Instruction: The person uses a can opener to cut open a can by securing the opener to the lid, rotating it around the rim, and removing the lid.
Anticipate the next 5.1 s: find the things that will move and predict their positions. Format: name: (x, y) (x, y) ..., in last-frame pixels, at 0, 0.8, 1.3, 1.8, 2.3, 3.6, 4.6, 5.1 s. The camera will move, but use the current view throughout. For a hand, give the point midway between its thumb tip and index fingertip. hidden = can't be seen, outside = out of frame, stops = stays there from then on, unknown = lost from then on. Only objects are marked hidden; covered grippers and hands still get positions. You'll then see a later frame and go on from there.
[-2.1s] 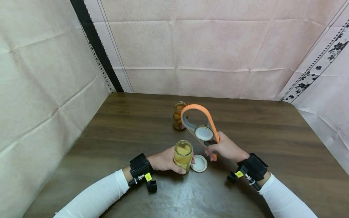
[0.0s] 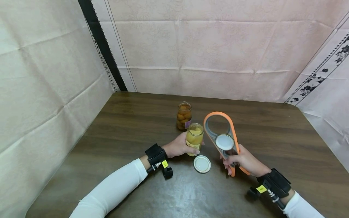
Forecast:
glass jar of yellow fruit: (194, 139) (199, 135) (203, 132) (206, 126) (209, 123) (212, 119) stops
orange and gray jar opener: (224, 141) (231, 143) (233, 146) (236, 147) (234, 148) (224, 151) (226, 155) (228, 153)
white round jar lid: (225, 142) (231, 144) (234, 147) (236, 149) (234, 150) (224, 150) (226, 153) (228, 152)
left hand: (200, 146) (205, 141) (209, 137) (210, 128) (211, 125) (211, 120) (207, 124) (204, 128)
right hand: (222, 160) (225, 162) (227, 165) (229, 167) (228, 169) (225, 165) (227, 166) (230, 162)

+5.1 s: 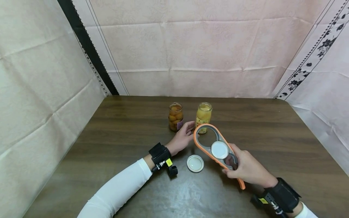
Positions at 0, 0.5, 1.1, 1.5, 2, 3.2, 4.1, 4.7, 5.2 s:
white round jar lid: (220, 150) (217, 150) (220, 150) (223, 149) (221, 151) (218, 154) (216, 159) stops
left hand: (195, 128) (191, 134) (185, 137) stops
right hand: (221, 160) (223, 160) (226, 168) (228, 168) (233, 169) (232, 173) (231, 170) (234, 165) (231, 159)

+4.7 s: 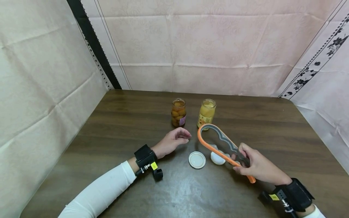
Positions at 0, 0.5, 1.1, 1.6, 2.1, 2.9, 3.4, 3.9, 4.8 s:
orange and gray jar opener: (224, 148) (226, 146) (242, 137) (242, 139) (242, 139) (241, 141) (241, 141) (241, 141) (238, 140)
right hand: (237, 164) (234, 157) (243, 147) (245, 148) (247, 146) (249, 149) (249, 149) (250, 150) (243, 142)

